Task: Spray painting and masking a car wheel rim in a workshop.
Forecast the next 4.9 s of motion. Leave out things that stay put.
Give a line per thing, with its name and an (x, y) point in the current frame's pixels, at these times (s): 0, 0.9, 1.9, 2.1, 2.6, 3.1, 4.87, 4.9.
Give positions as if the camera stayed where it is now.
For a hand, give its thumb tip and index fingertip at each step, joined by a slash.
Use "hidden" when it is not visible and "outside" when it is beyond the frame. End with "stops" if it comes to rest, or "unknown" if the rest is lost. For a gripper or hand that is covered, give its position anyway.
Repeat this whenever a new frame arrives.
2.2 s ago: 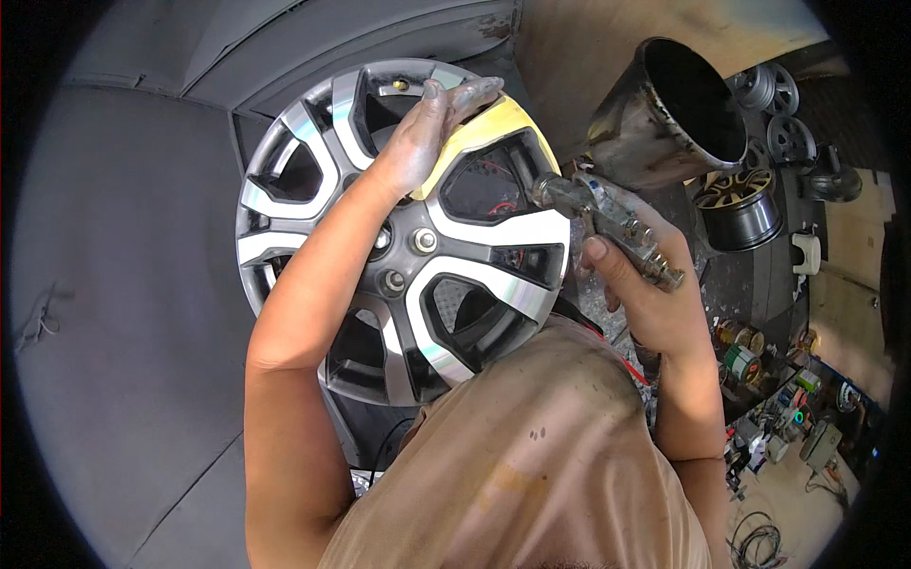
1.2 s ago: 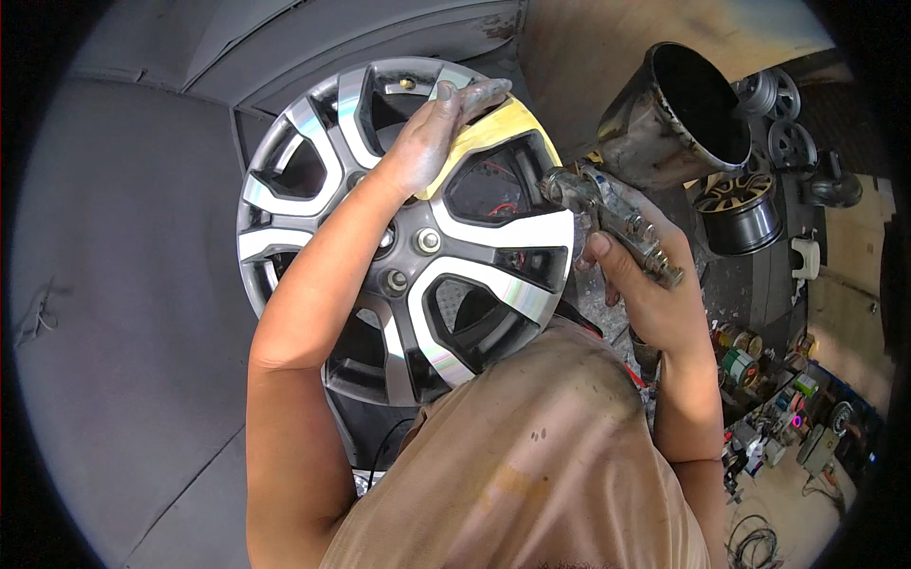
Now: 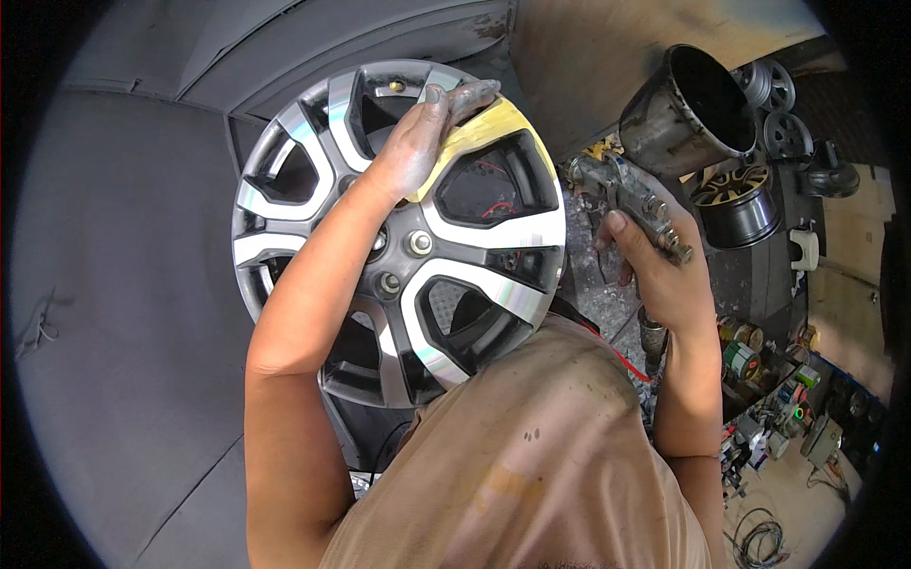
metal spray gun with paint cup: (648, 171) (642, 170) (623, 171) (609, 177) (599, 178) (645, 173) (606, 187) (603, 187)
right hand: (608, 215)/(606, 179) (603, 220)/(600, 184) (582, 231)/(579, 189) (572, 243)/(567, 199) (561, 248)/(558, 204) (605, 226)/(606, 188) (570, 258)/(565, 209) (567, 261)/(561, 212)

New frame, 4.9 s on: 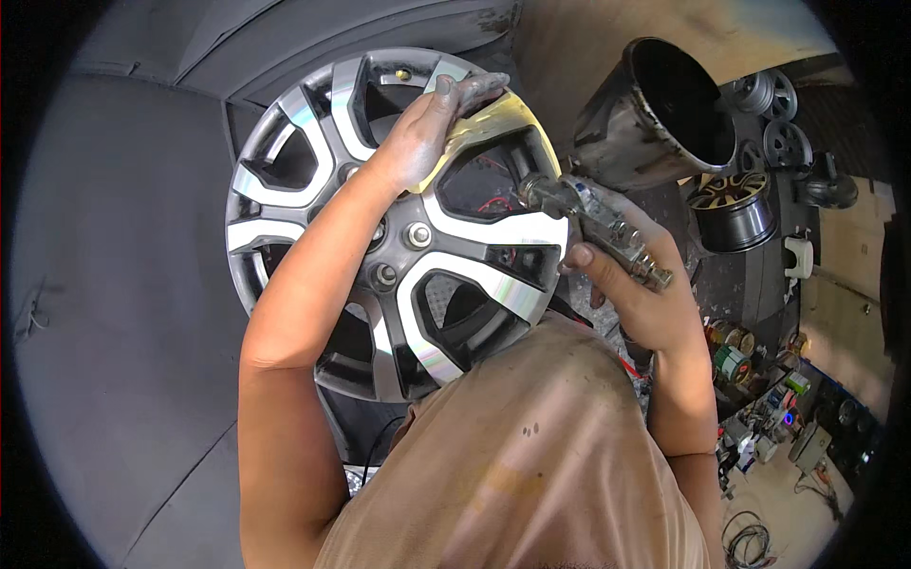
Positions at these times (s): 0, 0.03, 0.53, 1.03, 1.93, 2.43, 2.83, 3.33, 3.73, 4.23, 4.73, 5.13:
metal spray gun with paint cup: (613, 179) (611, 179) (631, 175) (668, 170) (573, 168) (589, 283) (649, 367) (660, 406) (645, 405) (667, 391) (681, 412) (687, 416)
red air hose: (628, 366) (628, 366) (627, 366) (618, 349) (566, 216) (625, 304) (653, 344) (683, 376) (683, 378) (682, 380) (680, 382) (726, 345)
right hand: (577, 247)/(572, 200) (573, 250)/(568, 203) (594, 232)/(592, 189) (632, 211)/(626, 185) (595, 201)/(573, 184) (620, 287)/(605, 281) (674, 353)/(670, 346) (676, 385)/(669, 394) (658, 385)/(652, 393) (678, 372)/(672, 381) (698, 392)/(688, 402) (704, 403)/(691, 413)

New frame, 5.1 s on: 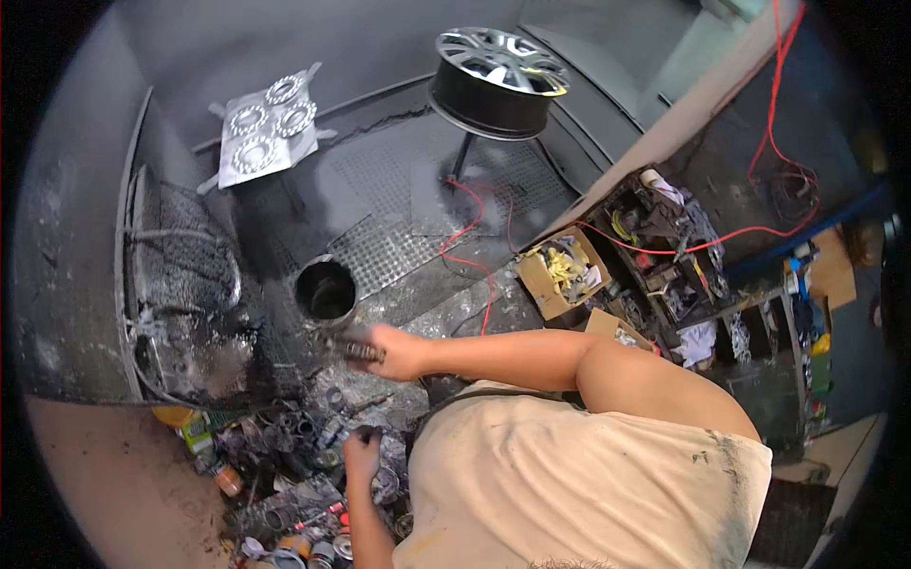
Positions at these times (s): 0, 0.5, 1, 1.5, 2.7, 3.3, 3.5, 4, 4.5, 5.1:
metal spray gun with paint cup: (336, 321) (521, 243) (577, 266) (631, 181) (589, 158) (602, 130) (595, 110) (570, 87) stops
red air hose: (490, 292) (478, 340) (518, 252) (558, 269) (530, 144) (525, 118) (536, 104) (539, 80) (546, 77) (546, 76)
left hand: (376, 431)/(373, 432) (455, 372)/(439, 361) (530, 348)/(520, 337) (549, 284)/(543, 278) (588, 150)/(592, 146) (538, 76)/(552, 85) (524, 31)/(533, 54) (562, 58)/(564, 81) (565, 66)/(567, 91) (564, 67)/(566, 91)
right hand: (354, 366)/(336, 340) (478, 250)/(490, 238) (551, 269)/(552, 267) (611, 195)/(611, 185) (576, 168)/(573, 166) (583, 127)/(586, 134) (577, 107)/(579, 115) (554, 78)/(559, 92) stops

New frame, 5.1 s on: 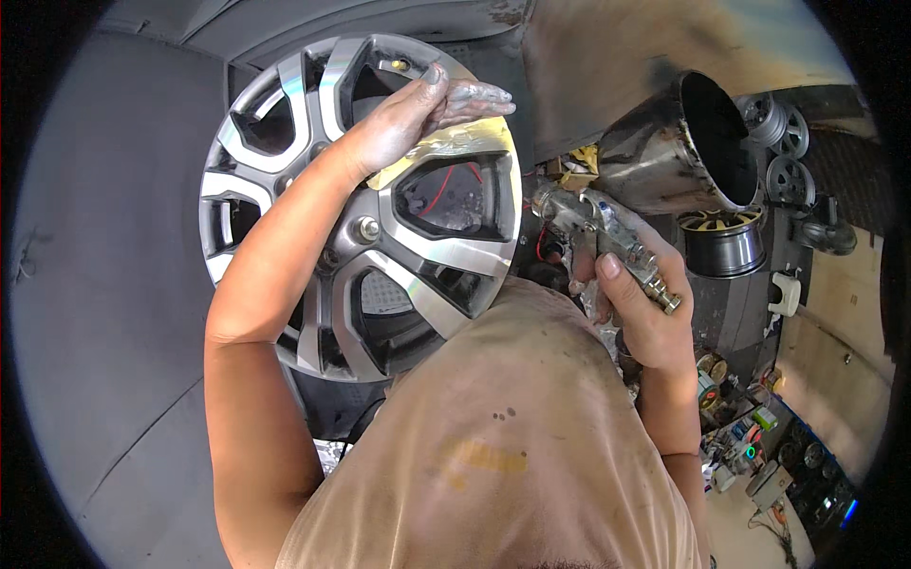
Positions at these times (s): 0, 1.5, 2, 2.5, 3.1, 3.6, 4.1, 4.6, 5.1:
metal spray gun with paint cup: (629, 206) (595, 202) (604, 200) (586, 197) (615, 201) (613, 203) (638, 244) (636, 243) (642, 250)
yellow masking tape strip: (455, 141) (455, 141) (455, 141) (455, 141) (455, 141) (455, 141) (455, 141) (436, 147) (450, 138)
red air hose: (539, 245) (528, 245) (525, 240) (523, 241) (520, 243) (520, 245) (517, 240) (524, 245) (542, 250)
left hand: (440, 63)/(502, 98) (440, 70)/(501, 102) (441, 70)/(499, 101) (439, 71)/(497, 102) (436, 72)/(492, 104) (432, 76)/(493, 105) (361, 134)/(359, 118) (361, 188)/(352, 169) (402, 146)/(396, 139)
right hand: (597, 259)/(590, 214) (561, 267)/(554, 216) (563, 260)/(560, 215) (548, 263)/(543, 214) (577, 253)/(576, 222) (580, 259)/(571, 216) (625, 297)/(605, 241) (626, 284)/(608, 240) (635, 289)/(616, 253)

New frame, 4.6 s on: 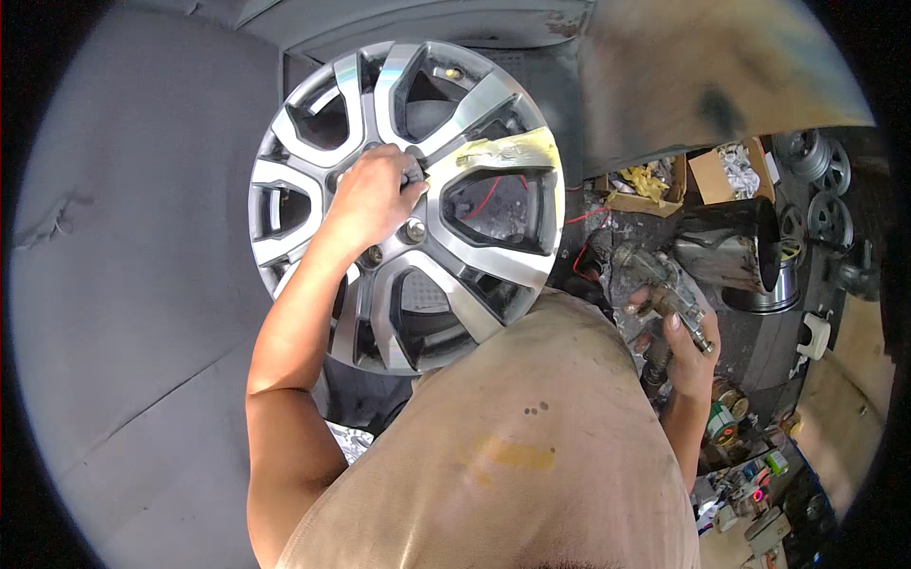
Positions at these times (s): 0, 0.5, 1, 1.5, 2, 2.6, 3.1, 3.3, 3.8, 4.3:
metal spray gun with paint cup: (686, 273) (690, 280) (696, 285) (700, 285) (699, 284) (712, 257) (744, 235) (743, 234) (748, 202) (667, 267)
yellow masking tape strip: (498, 152) (538, 151) (622, 173) (627, 210) (698, 151) (668, 272) (702, 176) (696, 178) hidden hidden
red air hose: (578, 262) (580, 263) (579, 263) (579, 262) (576, 260) (555, 224) (535, 194) (545, 198) (610, 325) (570, 259)
left hand: (419, 185)/(411, 165) (469, 150)/(462, 142) (599, 157)/(591, 145) (632, 184)/(619, 173) (709, 189)/(713, 139) (659, 274)/(670, 259) (689, 187)/(693, 174) (685, 181)/(687, 167) (683, 322)/(673, 301) (648, 351)/(640, 342)
right hand: (673, 314)/(659, 266) (679, 319)/(664, 279) (683, 321)/(668, 284) (684, 313)/(670, 280) (678, 301)/(664, 284) (694, 275)/(688, 262) (733, 256)/(722, 245) (731, 255)/(721, 242) (721, 207)/(716, 187) (639, 281)/(639, 266)

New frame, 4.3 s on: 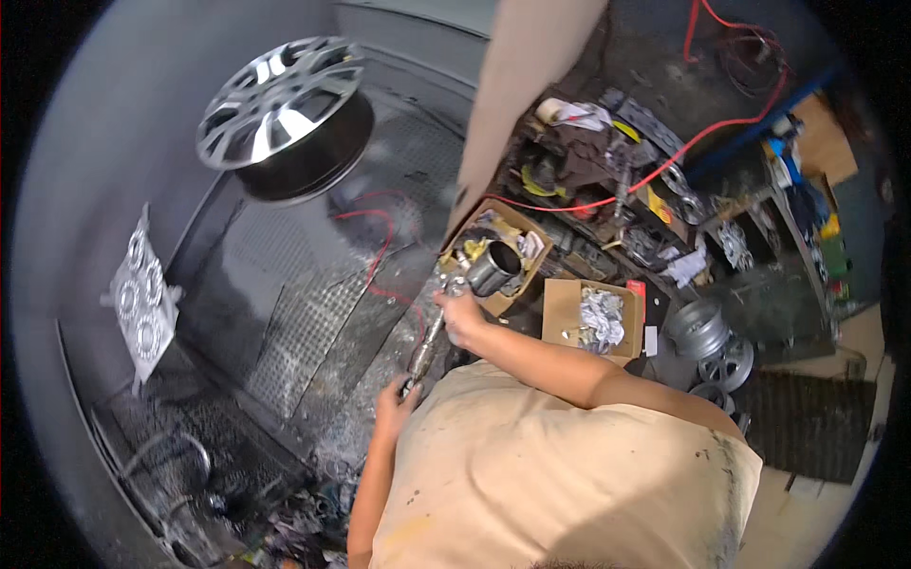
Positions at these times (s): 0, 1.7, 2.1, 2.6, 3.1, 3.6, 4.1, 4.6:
metal spray gun with paint cup: (470, 280) (627, 132) (614, 152) (626, 159) (626, 159) hidden hidden hidden
white cloth rag: (581, 115) (581, 115) (581, 115) (581, 115) (584, 114) (390, 343) (365, 340) (217, 156)
red air hose: (387, 294) (467, 275) (442, 303) (366, 278) stops
left hand: (416, 385)/(411, 375) (421, 359)/(413, 352) (423, 373)/(414, 365) (421, 394)/(412, 387) (424, 381)/(416, 375) (406, 358)/(396, 355) (378, 359)/(354, 350) (355, 336)/(345, 336)
right hand: (434, 289)/(442, 279) (606, 144)/(610, 142) (595, 159)/(600, 163) (585, 140)/(590, 132) (603, 106)/(616, 113) (423, 338)/(415, 331) (366, 325)/(360, 323) (228, 138)/(223, 139)

